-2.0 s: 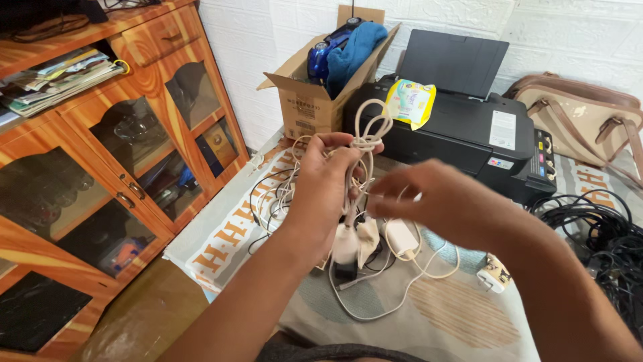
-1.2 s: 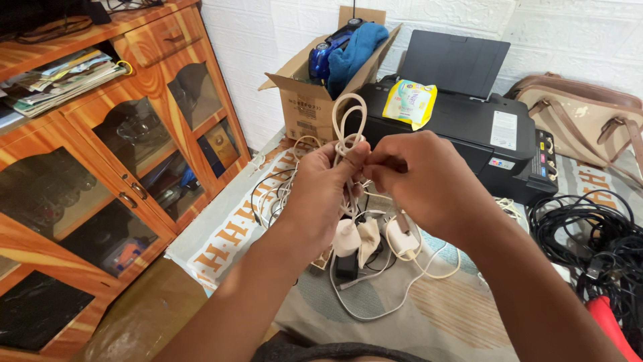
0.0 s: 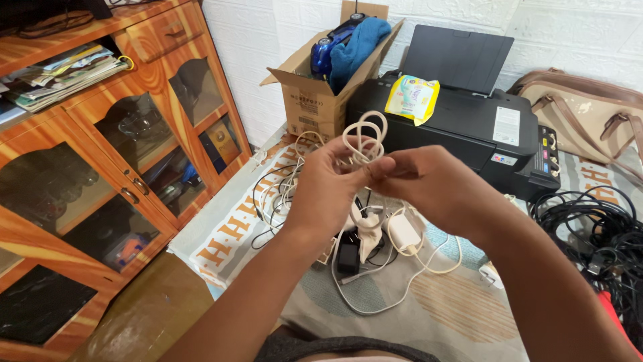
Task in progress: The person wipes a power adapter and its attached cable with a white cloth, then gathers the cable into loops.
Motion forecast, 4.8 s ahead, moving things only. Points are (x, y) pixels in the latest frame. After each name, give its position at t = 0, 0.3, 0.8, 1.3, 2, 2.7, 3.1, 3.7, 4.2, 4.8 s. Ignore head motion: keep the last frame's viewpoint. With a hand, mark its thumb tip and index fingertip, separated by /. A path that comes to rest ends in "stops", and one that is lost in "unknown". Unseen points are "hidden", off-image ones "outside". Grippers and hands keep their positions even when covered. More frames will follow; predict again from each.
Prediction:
white charger with bundled white cable: (351, 213) (342, 227) (373, 239) (490, 226) (548, 285) (534, 289) (522, 292) stops
white power adapter with beige cable: (403, 232) (403, 232) (403, 232) (403, 232) (403, 232) (403, 232) (395, 228) (375, 221) (403, 229) (364, 176)
white cloth: (369, 234) (369, 234) (369, 234) (369, 234) (369, 234) (369, 234) (369, 234) (379, 224) (404, 248) (401, 214)
left hand: (393, 161)/(382, 158) (337, 131)/(340, 128) (302, 129)/(311, 139) (370, 175)/(377, 190) (380, 200)/(389, 207) (356, 201)/(361, 206) (311, 215)/(317, 219) (304, 209)/(310, 213) (352, 191)/(356, 186) (351, 181)/(361, 195)
right hand: (370, 178)/(369, 183) (381, 219)/(388, 146) (359, 199)/(351, 210) (460, 194)/(452, 202) (516, 262)/(516, 267) (430, 226)/(434, 215) (392, 253)/(412, 223) (375, 227)/(374, 230) (392, 247)/(423, 232) (382, 203)/(367, 192)

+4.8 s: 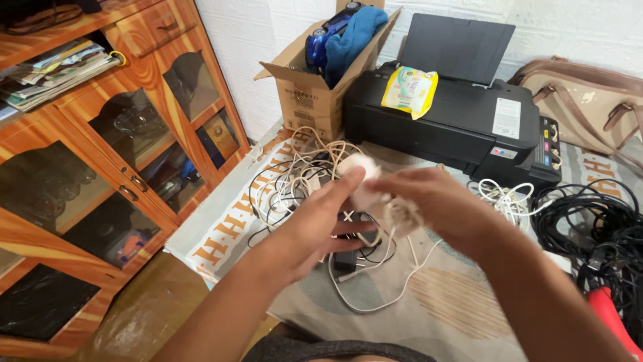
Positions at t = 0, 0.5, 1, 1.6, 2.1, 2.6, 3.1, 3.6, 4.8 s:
white power adapter with beige cable: (360, 177) (228, 176) (301, 168) (351, 158) (325, 160) (322, 153) (335, 164) (345, 170) (328, 158)
white cloth: (400, 215) (429, 221) (414, 168) (378, 128) (330, 133) (334, 139) (341, 144) (349, 134) (358, 180)
left hand: (351, 179)/(362, 192) (212, 175)/(248, 167) (280, 163)/(307, 167) (356, 165)/(368, 165) (328, 144)/(367, 149) (316, 146)/(351, 144) (315, 149)/(346, 147) (326, 133)/(371, 141) (309, 145)/(334, 148)
right hand: (384, 201)/(369, 190) (414, 191)/(404, 202) (438, 155)/(427, 131) (381, 143)/(382, 108) (333, 153)/(323, 127) (348, 158)/(346, 138) (355, 145)/(348, 135) (362, 138)/(352, 126) (352, 176)/(364, 170)

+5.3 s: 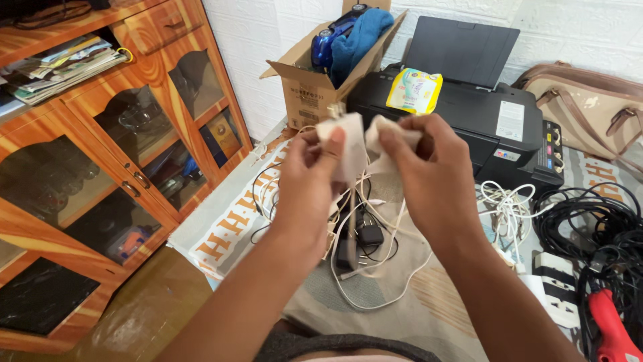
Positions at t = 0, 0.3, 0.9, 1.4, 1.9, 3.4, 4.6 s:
white power adapter with beige cable: (343, 147) (369, 163) (373, 163) (368, 166) (360, 163) (378, 136) (376, 155)
white cloth: (387, 141) (399, 136) (400, 127) (393, 134) (375, 145) (423, 119) (404, 137)
left hand: (332, 135)/(335, 136) (353, 141)/(363, 147) (347, 140)/(373, 141) (346, 144)/(369, 140) (339, 144)/(362, 145) (357, 100)/(372, 117) (365, 105)/(388, 134)
right hand: (385, 134)/(393, 132) (385, 127)/(391, 131) (395, 125)/(409, 135) (380, 127)/(398, 129) (366, 148)/(388, 143) (423, 89)/(421, 100) (383, 126)/(401, 124)

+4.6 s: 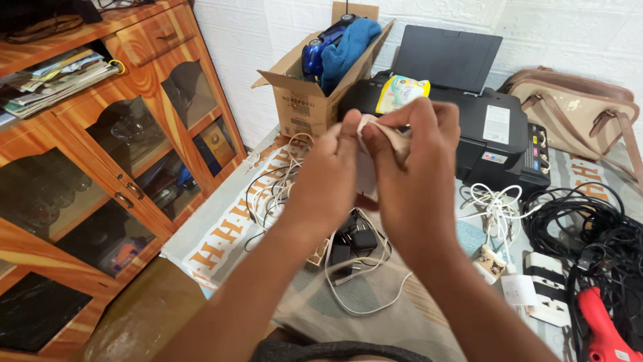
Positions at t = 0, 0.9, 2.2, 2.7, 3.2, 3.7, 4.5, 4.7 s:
white power adapter with beige cable: (366, 159) (373, 158) (338, 145) (312, 141) (337, 135) (322, 137) (314, 137) (294, 135)
white cloth: (392, 141) (408, 138) (384, 166) (377, 173) (345, 189) (335, 190) (337, 195) (332, 205)
left hand: (354, 110)/(377, 138) (360, 127)/(374, 153) (307, 135)/(331, 135) (281, 140)/(308, 138) (306, 119)/(331, 126) (309, 131)/(321, 138) (306, 133)/(313, 136) (287, 129)/(286, 133)
right hand: (371, 130)/(389, 128) (395, 129)/(408, 139) (391, 141)/(389, 156) (388, 152)/(374, 162) (360, 172)/(359, 164) (343, 174)/(355, 165) (335, 164)/(347, 166) (331, 183)/(348, 173)

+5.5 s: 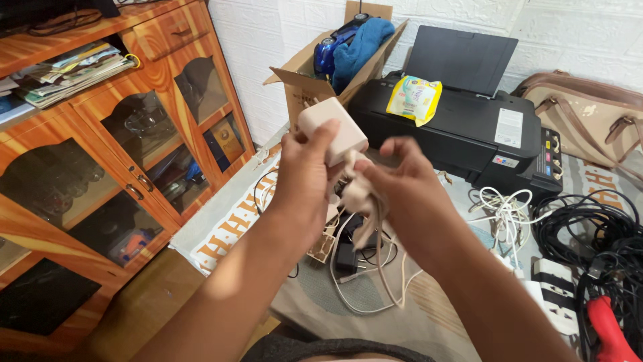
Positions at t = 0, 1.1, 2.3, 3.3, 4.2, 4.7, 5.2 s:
white power adapter with beige cable: (333, 131) (306, 115) (301, 166) (322, 255) (272, 234) (273, 246) (250, 230)
white cloth: (361, 201) (373, 204) (446, 175) (435, 156) (383, 218) (384, 229) (403, 202)
left hand: (330, 125)/(324, 125) (296, 101)/(310, 103) (290, 151)/(305, 154) (374, 193)/(374, 204) (340, 191)/(340, 201) (330, 198)/(325, 211) (308, 169)/(303, 190)
right hand: (367, 163)/(378, 155) (377, 180)/(394, 175) (430, 139)/(423, 138) (444, 144)/(448, 141) (386, 208)/(392, 207) (387, 219)/(389, 212) (396, 187)/(403, 175)

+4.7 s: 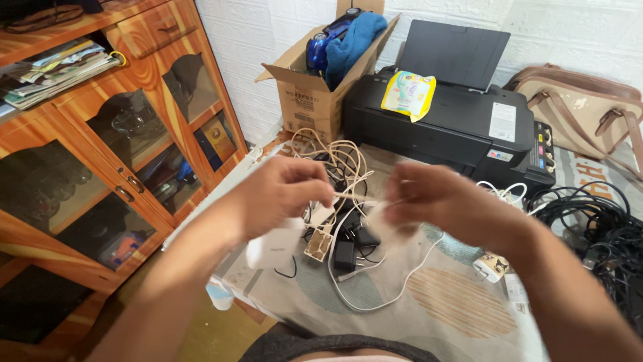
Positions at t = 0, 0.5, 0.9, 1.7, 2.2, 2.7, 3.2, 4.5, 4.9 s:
white power adapter with beige cable: (274, 244) (251, 228) (262, 211) (251, 219) (322, 243) (257, 211) (267, 222) (312, 221) (276, 215)
white cloth: (387, 225) (406, 198) (394, 180) (465, 174) (436, 190) (499, 195) (480, 172) (380, 159) (387, 160)
left hand: (332, 195)/(327, 208) (310, 166)/(304, 188) (324, 144)/(311, 171) (320, 153)/(320, 168) (362, 156)/(353, 172) (268, 100)/(272, 117) (268, 109)/(275, 129) (356, 131)/(357, 142) (363, 144)/(360, 163)
right hand: (390, 216)/(392, 208) (399, 183)/(406, 171) (382, 159)/(392, 148) (450, 147)/(453, 134) (420, 167)/(419, 158) (489, 184)/(485, 179) (493, 157)/(487, 148) (373, 133)/(367, 112) (381, 135)/(371, 117)

